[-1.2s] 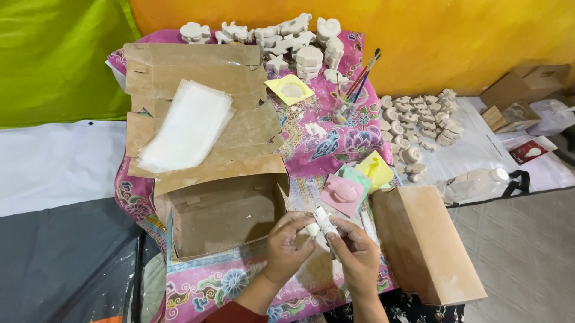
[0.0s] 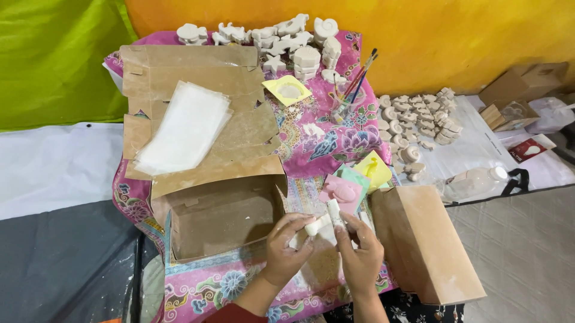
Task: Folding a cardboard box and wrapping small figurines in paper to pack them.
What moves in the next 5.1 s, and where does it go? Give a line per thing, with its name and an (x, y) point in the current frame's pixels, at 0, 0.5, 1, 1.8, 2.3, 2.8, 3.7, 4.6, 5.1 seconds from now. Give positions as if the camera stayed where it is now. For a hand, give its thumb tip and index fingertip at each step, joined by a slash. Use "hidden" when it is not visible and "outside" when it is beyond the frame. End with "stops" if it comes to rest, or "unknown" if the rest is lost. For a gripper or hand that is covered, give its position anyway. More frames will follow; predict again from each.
small white plaster figurine: (314, 227) (306, 220) (307, 222) (310, 223) (313, 228) (316, 223) (326, 225) (328, 236) (328, 231)
rolled white sandpaper: (335, 214) (328, 221) (331, 220) (329, 224) (326, 215) (328, 222) (347, 210) (347, 227) hidden
left hand: (317, 235)/(314, 218) (300, 228)/(294, 205) (297, 223)/(297, 205) (302, 223)/(305, 202) (306, 225)/(319, 212) (307, 222)/(315, 213) (316, 226)/(326, 211) (325, 246)/(328, 225) (333, 255)/(318, 211)
right hand: (338, 228)/(343, 215) (330, 232)/(332, 213) (336, 233)/(341, 215) (336, 237)/(340, 221) (332, 229)/(335, 216) (326, 237)/(329, 222) (351, 223)/(356, 213) (356, 227)/(347, 213) (347, 225)/(339, 222)

